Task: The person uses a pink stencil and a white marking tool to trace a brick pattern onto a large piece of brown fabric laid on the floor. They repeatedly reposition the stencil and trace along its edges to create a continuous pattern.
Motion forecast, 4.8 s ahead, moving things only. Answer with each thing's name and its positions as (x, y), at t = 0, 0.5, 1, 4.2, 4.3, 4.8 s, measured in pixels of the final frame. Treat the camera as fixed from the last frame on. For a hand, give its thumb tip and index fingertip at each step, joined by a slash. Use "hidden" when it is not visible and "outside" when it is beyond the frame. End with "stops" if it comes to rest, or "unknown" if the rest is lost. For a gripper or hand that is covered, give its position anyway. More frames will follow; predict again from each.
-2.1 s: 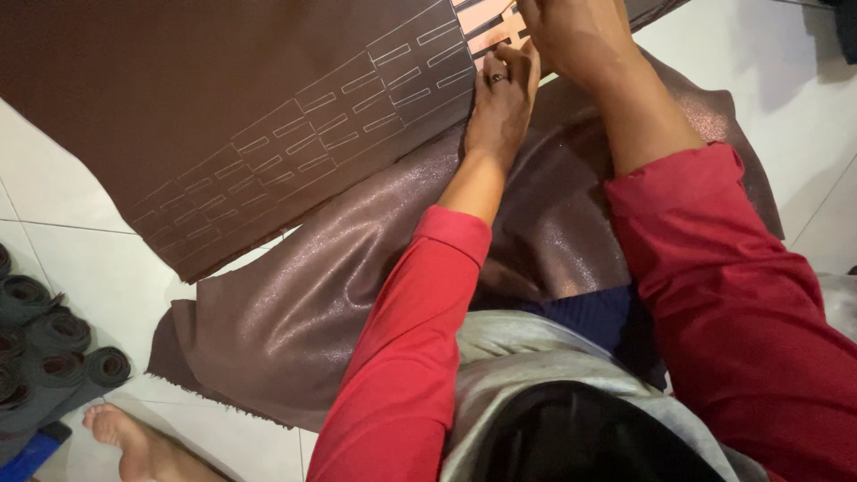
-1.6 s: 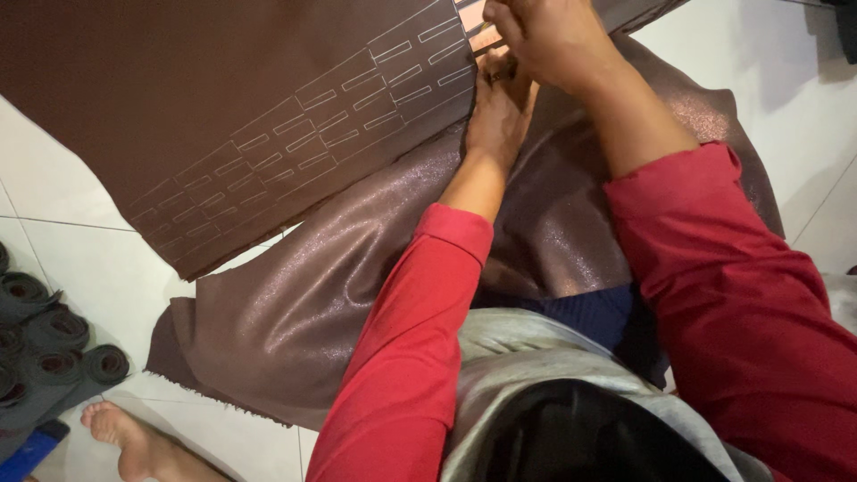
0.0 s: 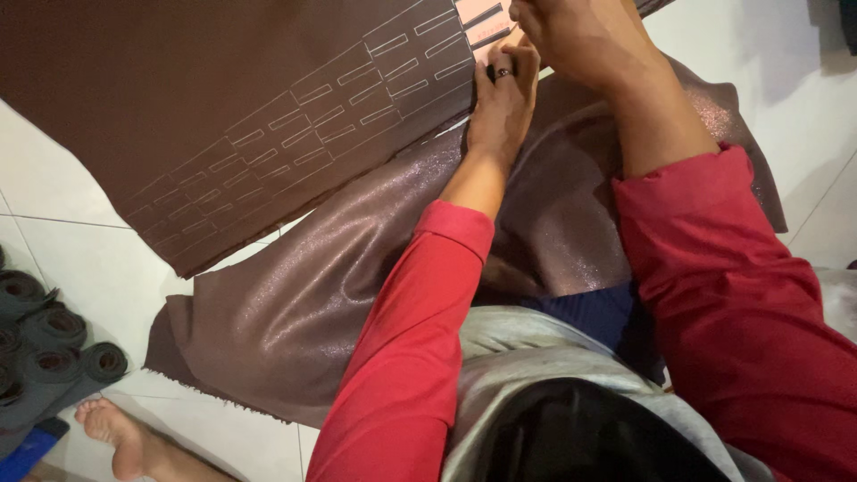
pink slotted stencil: (493, 21) (470, 17) (500, 8) (515, 7) (515, 18) (521, 13)
thin marking pen: (513, 27) (474, 47) (566, 8) hidden hidden hidden
left hand: (511, 78)/(523, 35) (520, 85)/(521, 49) (504, 72)/(526, 25) (501, 51)/(512, 43) (494, 49)/(512, 36) (505, 45)/(503, 36)
right hand: (516, 8)/(525, 5) (472, 28)/(477, 23) (593, 0)/(592, 1) unknown

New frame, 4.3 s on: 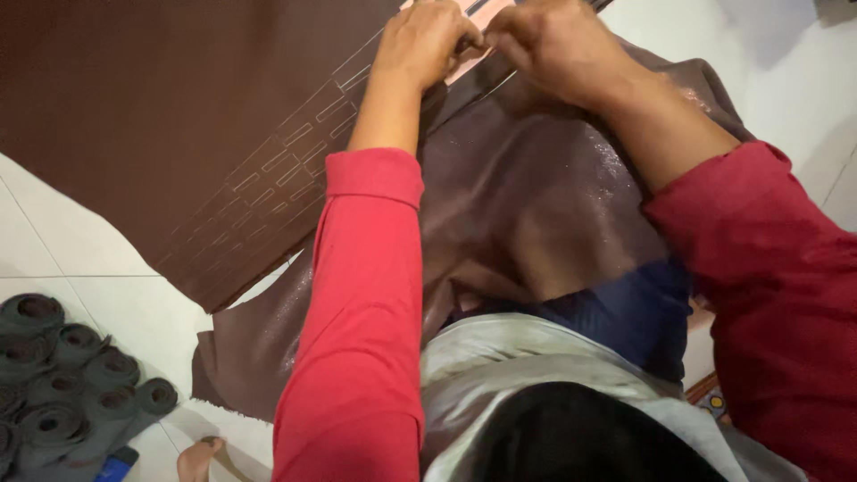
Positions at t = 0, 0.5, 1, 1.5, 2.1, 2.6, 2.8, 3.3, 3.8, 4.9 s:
pink slotted stencil: (477, 21) (482, 16) (437, 85) (295, 156) (192, 341) (253, 387) (280, 395) (292, 365) (262, 390) (227, 445)
long shiny brown fabric strip: (482, 214) (482, 214) (482, 214) (436, 228) (451, 223) (457, 195) (467, 190) (497, 209) (479, 251) (438, 275)
left hand: (461, 56)/(477, 39) (472, 50)/(468, 41) (428, 148)/(441, 118) (269, 203)/(258, 181) (183, 375)/(186, 359) (227, 408)/(236, 377) (259, 416)/(266, 382) (283, 366)/(227, 363) (243, 418)/(228, 388) (252, 435)/(219, 459)
right hand: (497, 41)/(499, 34) (490, 49)/(482, 45) outside outside (751, 109)/(765, 96) (747, 211)/(757, 199) (763, 191)/(775, 175) (796, 172)/(810, 151) (746, 128)/(757, 92) (694, 103)/(720, 73)

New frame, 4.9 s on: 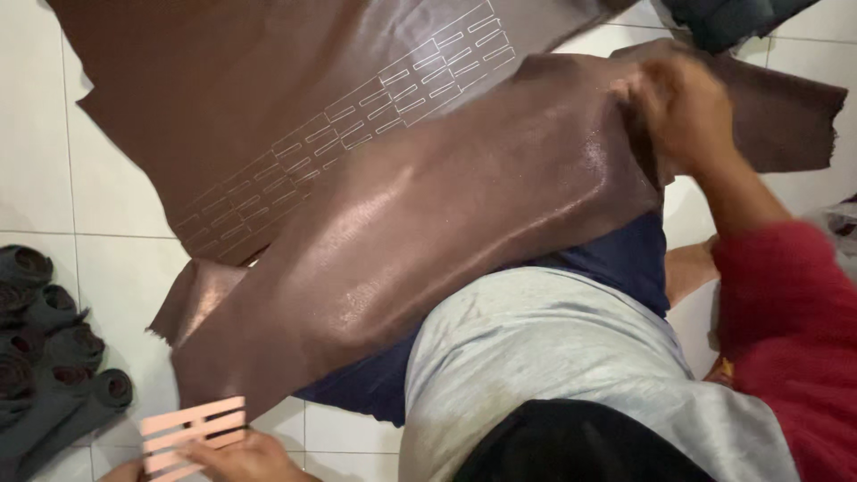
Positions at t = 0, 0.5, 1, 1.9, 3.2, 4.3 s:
pink slotted stencil: (195, 434) (233, 417) (260, 405) hidden (111, 262) (211, 103)
long shiny brown fabric strip: (462, 194) (489, 207) (476, 208) (495, 197) (479, 216) (421, 248)
right hand: (640, 91)/(652, 73) (663, 195)/(668, 154) (637, 200)/(662, 165) (728, 183)/(731, 175) (561, 94)/(561, 28) (239, 86)/(244, 67)

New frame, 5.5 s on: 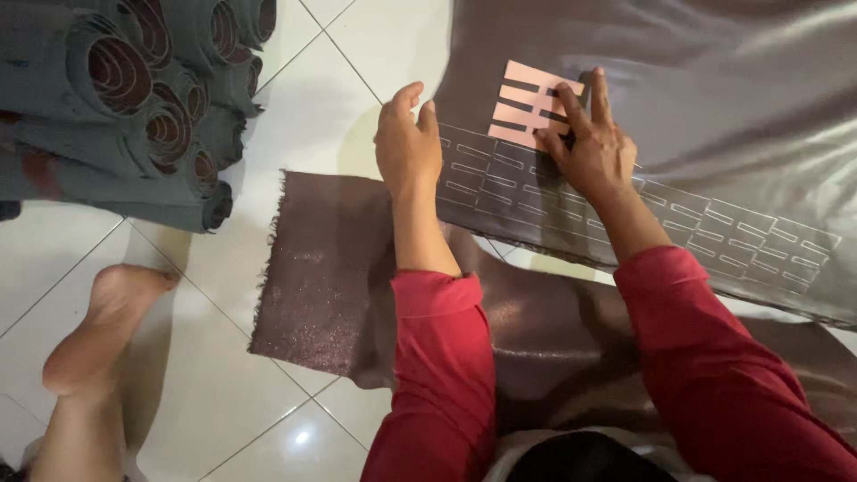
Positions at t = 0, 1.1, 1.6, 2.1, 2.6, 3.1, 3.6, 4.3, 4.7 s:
pink slotted stencil: (538, 106) (488, 95) (485, 95) (485, 97) (485, 95) (485, 93) (486, 96) (478, 97) (488, 81)
thin marking pen: hidden hidden hidden hidden hidden hidden hidden (474, 83) (445, 109)
left hand: (424, 103)/(414, 86) (439, 120)/(425, 109) (424, 114)/(425, 108) (434, 124)/(425, 110) (434, 125)/(427, 111) (528, 195)/(507, 117) (492, 181)/(487, 129) (499, 167)/(491, 129) (502, 150)/(479, 124)
right hand: (541, 136)/(561, 85) (505, 120)/(531, 64) (503, 120)/(530, 64) (505, 120)/(529, 64) (504, 121)/(527, 64) (503, 118)/(527, 62) (504, 123)/(530, 66) (495, 68)/(490, 82) (455, 100)/(459, 100)

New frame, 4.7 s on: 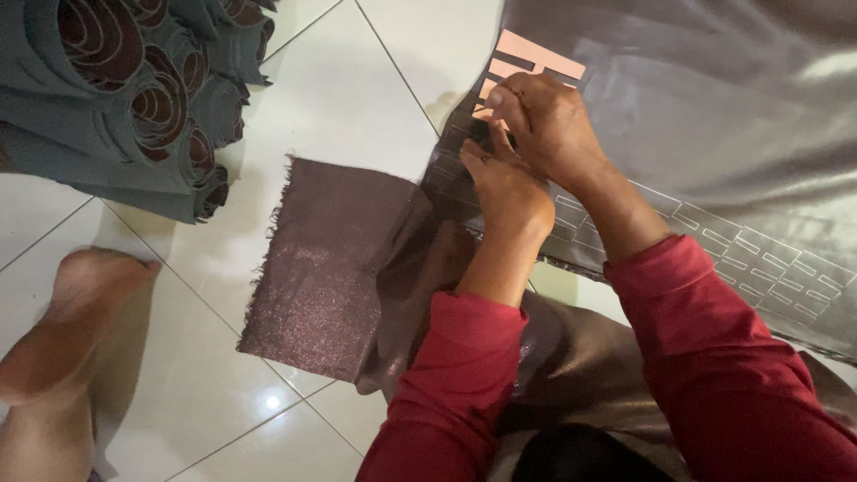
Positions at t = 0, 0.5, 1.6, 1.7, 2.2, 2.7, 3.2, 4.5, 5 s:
pink slotted stencil: (528, 72) (526, 72) (525, 73) (526, 72) (525, 89) (520, 86) (511, 85) (507, 92) (520, 92)
thin marking pen: (485, 104) (482, 106) (481, 108) (484, 102) (525, 112) (508, 101) (493, 86) (501, 66) (516, 64)
left hand: (533, 152)/(510, 119) (534, 159)/(520, 119) (537, 166)/(518, 129) (535, 173)/(520, 143) (535, 171)/(529, 129) (538, 174)/(528, 133) (538, 175)/(523, 148) (536, 179)/(528, 133) (535, 175)/(528, 130)
right hand: (499, 96)/(501, 95) (497, 96)/(500, 96) (498, 98)/(500, 97) (501, 93)/(503, 92) (538, 92)/(537, 97) (523, 84)/(525, 85) (511, 73)/(512, 77) (519, 55)/(520, 64) (537, 52)/(540, 59)

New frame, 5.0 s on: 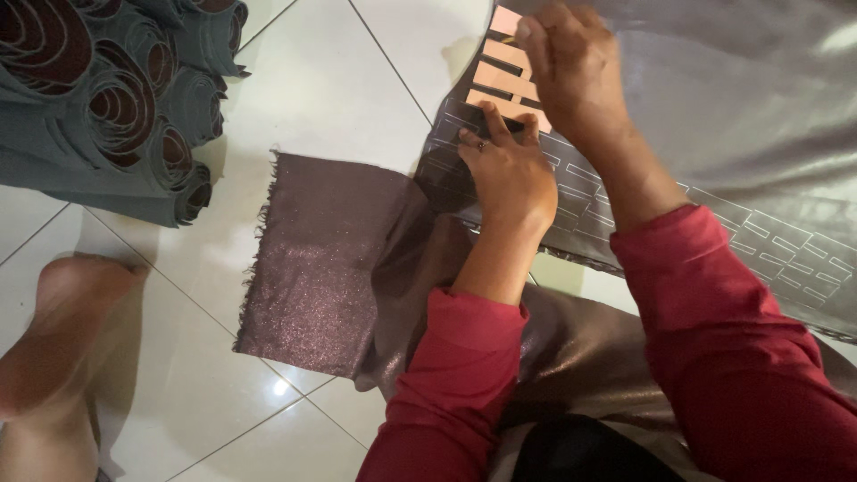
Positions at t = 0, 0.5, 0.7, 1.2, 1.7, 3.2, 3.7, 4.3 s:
thin marking pen: (509, 40) (537, 37) (515, 29) (508, 2) (511, 6) (595, 50) (587, 58) (548, 57)
right hand: (531, 26)/(535, 34) (557, 13)/(557, 21) (538, 8)/(531, 13) outside/(530, 10) outside/(537, 13) (625, 37)/(620, 46) (610, 40)/(609, 53) (571, 45)/(572, 54)

